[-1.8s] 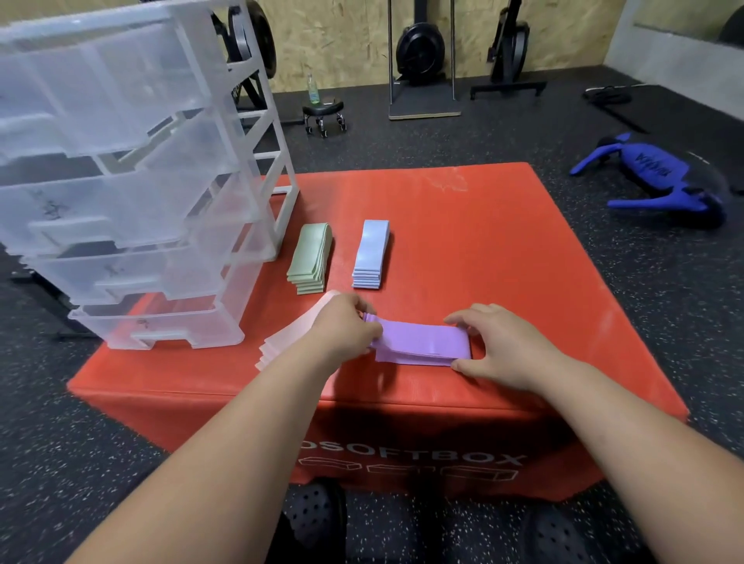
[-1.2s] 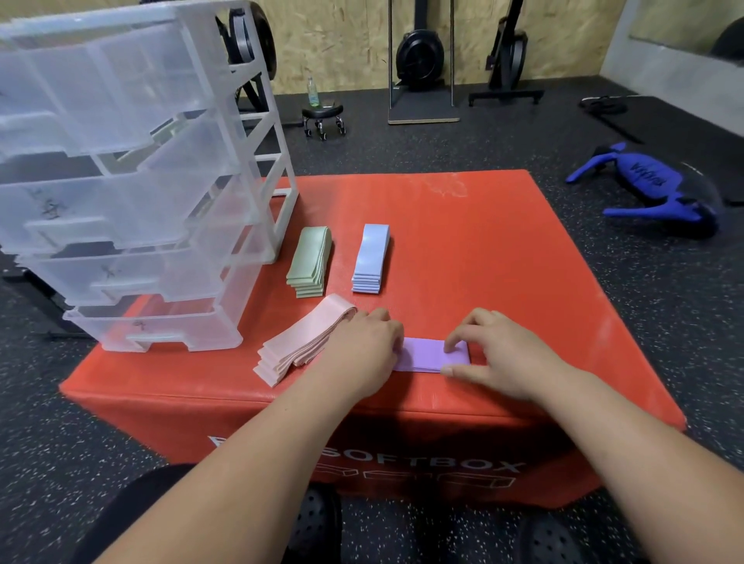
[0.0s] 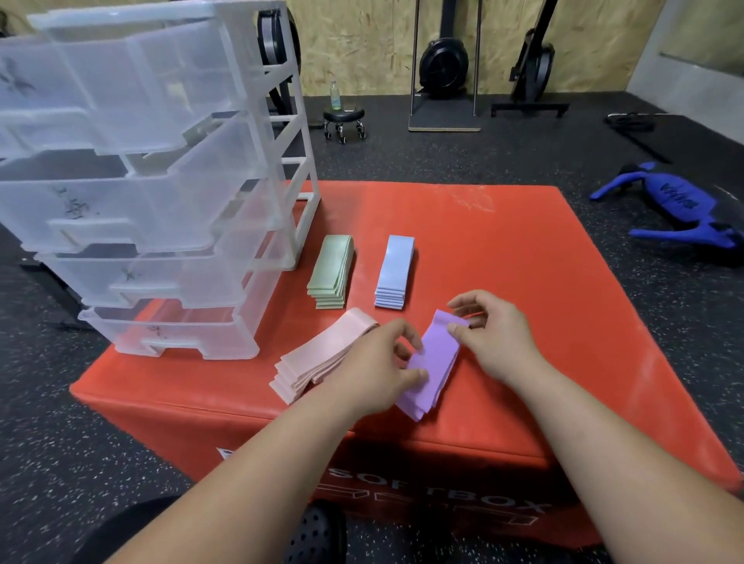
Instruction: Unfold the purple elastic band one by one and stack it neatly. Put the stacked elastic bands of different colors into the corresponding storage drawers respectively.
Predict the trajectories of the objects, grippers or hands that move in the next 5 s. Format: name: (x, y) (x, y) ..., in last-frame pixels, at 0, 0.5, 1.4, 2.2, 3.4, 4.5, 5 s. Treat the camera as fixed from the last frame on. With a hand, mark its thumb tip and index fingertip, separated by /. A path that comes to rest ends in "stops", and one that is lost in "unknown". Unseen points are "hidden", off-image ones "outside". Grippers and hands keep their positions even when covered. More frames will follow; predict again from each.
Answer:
stack of green elastic bands: (331, 269) (331, 269) (331, 269) (336, 258) (352, 193) outside (124, 98)
left hand: (424, 373)/(417, 350) (416, 361)/(414, 352) (333, 327)/(317, 294) (348, 276)/(329, 260) (339, 183)/(320, 164) (28, 102)/outside (50, 100)/outside
right hand: (454, 331)/(451, 310) (446, 340)/(441, 336) (384, 336)/(386, 303) (342, 249)/(350, 240) (348, 152)/(344, 125) outside (76, 72)/(96, 89)

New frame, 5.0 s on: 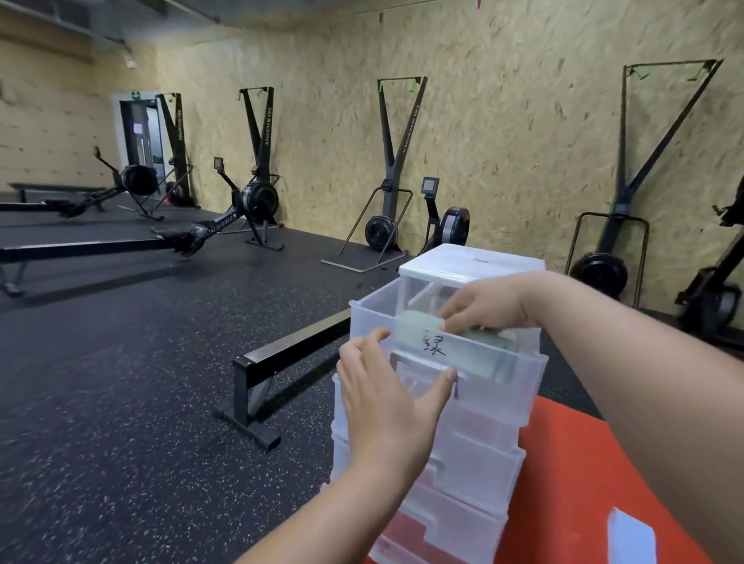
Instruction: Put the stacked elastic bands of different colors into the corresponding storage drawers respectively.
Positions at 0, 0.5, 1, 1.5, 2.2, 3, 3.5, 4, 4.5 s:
stack of green elastic bands: (456, 345) (456, 346) (468, 333) stops
stack of blue elastic bands: (631, 540) (631, 540) (631, 540) (631, 540) outside (698, 538) (582, 436) (451, 394) (434, 406)
clear plastic drawer labeled green: (445, 352) (448, 349) (457, 331) (464, 328) stops
clear plastic drawer labeled blue: (448, 424) (448, 424) (448, 424) (448, 424) (448, 424) (448, 424) (448, 424) (429, 429) (425, 426)
left hand: (452, 371)/(387, 331) (462, 371)/(395, 327) (478, 344)/(421, 317) (708, 550)/(677, 497) outside/(582, 541) (700, 529)/(675, 514) (562, 449)/(527, 432) (445, 466)/(380, 426) (455, 462)/(383, 421)
right hand: (443, 329)/(443, 337) (446, 328)/(444, 332) (556, 303)/(542, 300) (682, 541)/(670, 515) (640, 553)/(637, 524) (712, 515)/(692, 470) (590, 419)/(569, 418) (432, 385)/(429, 387) (417, 410)/(433, 417)

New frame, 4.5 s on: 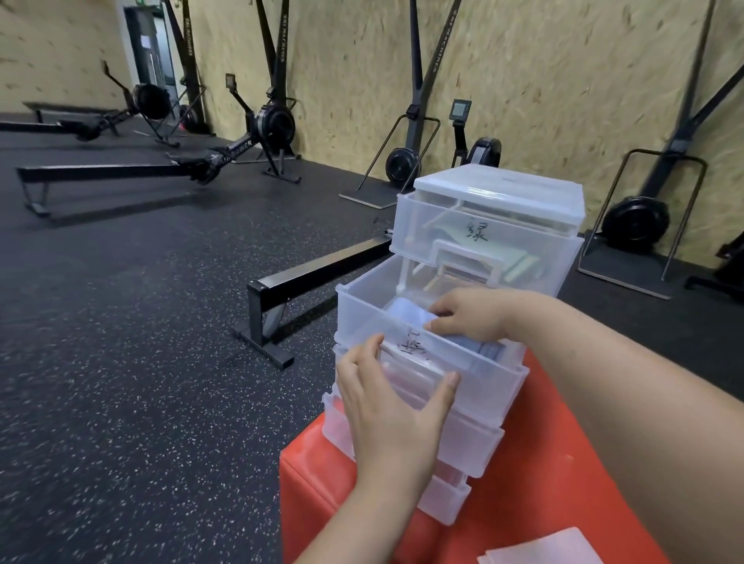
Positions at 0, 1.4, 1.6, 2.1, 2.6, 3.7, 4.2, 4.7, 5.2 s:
stack of blue elastic bands: (439, 328) (459, 311) stops
stack of pink elastic bands: (543, 551) (543, 551) outside outside (591, 555) (436, 379) (414, 373) (405, 382) (434, 375)
clear plastic drawer labeled blue: (428, 343) (454, 308) stops
clear plastic drawer with red marking: (448, 424) (448, 424) (448, 424) (448, 424) (448, 424) (416, 398) (413, 393) (411, 395) (432, 373)
left hand: (455, 376)/(383, 335) (569, 516)/(584, 494) outside/(548, 530) outside/(529, 511) (582, 543)/(579, 524) (426, 430)/(368, 383) (433, 424)/(368, 377) (432, 426)/(369, 377) (455, 411)/(395, 361)
right hand: (420, 328)/(437, 337) (603, 540)/(601, 511) (574, 563)/(596, 563) outside/(575, 545) (617, 529)/(610, 476) (428, 370)/(427, 376) (404, 362)/(413, 368) (410, 378)/(409, 363) (526, 393)/(506, 373)

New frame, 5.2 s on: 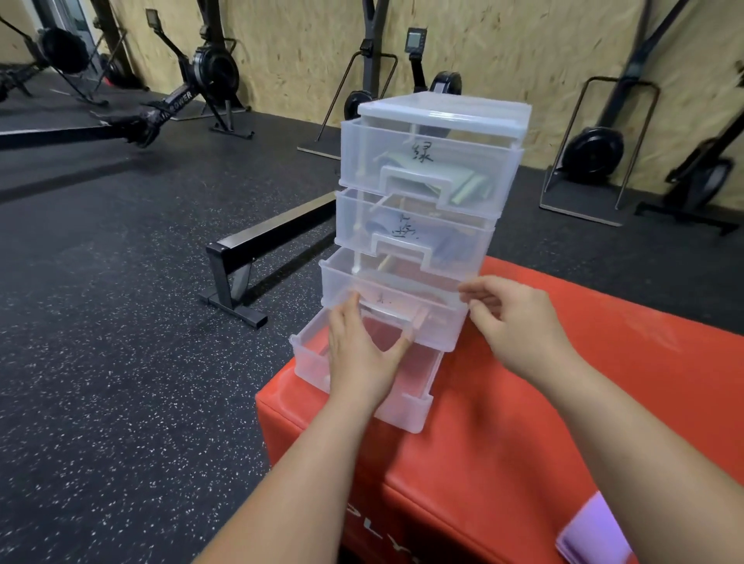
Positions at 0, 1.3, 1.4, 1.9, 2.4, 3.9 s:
stack of purple elastic bands: (595, 533) (605, 530) (605, 522) (582, 468) (420, 373) (373, 373)
left hand: (415, 333)/(357, 295) (604, 527)/(589, 457) (608, 496)/(594, 452) (575, 438)/(568, 433) (359, 375)/(348, 366) (332, 393)/(310, 349)
right hand: (478, 307)/(459, 291) (641, 517)/(646, 505) (634, 504)/(640, 489) (593, 466)/(583, 457) (414, 354)/(413, 358) (397, 379)/(393, 340)

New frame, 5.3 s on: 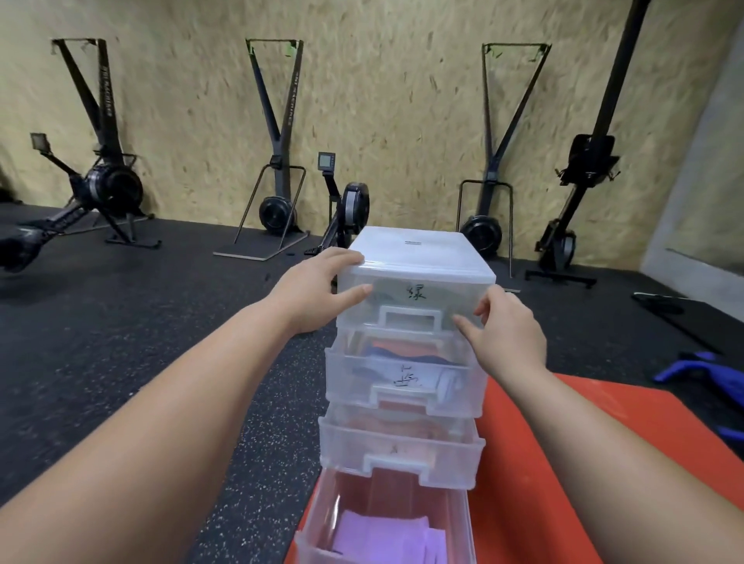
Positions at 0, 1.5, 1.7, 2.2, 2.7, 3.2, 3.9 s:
clear plastic drawer with red marking: (400, 445) (401, 437) (403, 426) (402, 406) stops
clear plastic drawer labeled purple: (389, 529) (389, 529) (389, 529) (389, 529) (392, 513) (398, 445) (402, 453)
left hand: (369, 284)/(363, 258) (380, 295)/(364, 258) (378, 297)/(363, 258) (380, 298)/(363, 259) (382, 304)/(361, 261) (378, 302)/(361, 262) (383, 316)/(363, 254)
right hand: (455, 317)/(481, 315) (437, 523)/(431, 480) (428, 504)/(426, 451) (415, 482)/(418, 430) outside (413, 513)/(413, 460) (445, 497)/(443, 447)

